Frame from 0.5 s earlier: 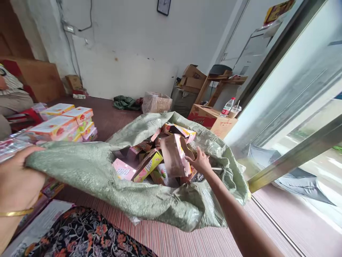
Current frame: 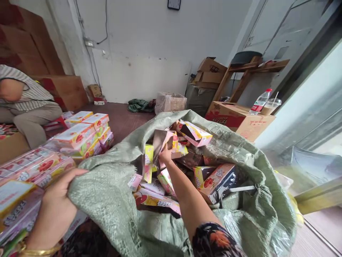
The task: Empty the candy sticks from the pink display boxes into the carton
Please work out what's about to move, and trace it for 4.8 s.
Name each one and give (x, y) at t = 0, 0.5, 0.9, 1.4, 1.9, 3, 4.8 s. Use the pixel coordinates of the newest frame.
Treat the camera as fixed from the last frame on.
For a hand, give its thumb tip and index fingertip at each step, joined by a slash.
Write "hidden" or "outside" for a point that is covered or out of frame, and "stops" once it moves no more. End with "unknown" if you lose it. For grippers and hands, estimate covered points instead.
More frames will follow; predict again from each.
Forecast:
pink and yellow grapefruit display box: (177, 158) (161, 153) (157, 181) (157, 181) (157, 181) hidden hidden
green woven sack: (179, 189) (181, 193) (183, 197) (186, 192) (187, 192) (104, 210) (104, 210)
white-topped yellow and pink display box: (194, 133) (194, 133) (190, 136) (189, 143) (193, 153) hidden hidden

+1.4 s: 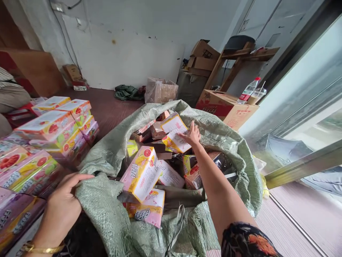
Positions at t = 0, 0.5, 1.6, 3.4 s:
green woven sack: (171, 182) (172, 182) (76, 212) (76, 212)
white-topped yellow and pink display box: (176, 132) (179, 143) hidden hidden
left hand: (87, 188)/(91, 178) (94, 185)/(98, 176) outside/(45, 248) unknown
right hand: (179, 135)/(190, 124) (190, 144)/(187, 144) (61, 244)/(36, 235) unknown

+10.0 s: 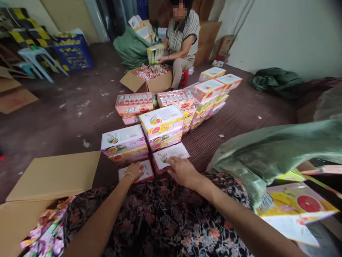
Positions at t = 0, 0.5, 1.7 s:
left hand: (142, 172)/(141, 164) (140, 184)/(145, 165) outside/(15, 255)
right hand: (169, 169)/(167, 163) (157, 180)/(157, 176) outside/(68, 196)

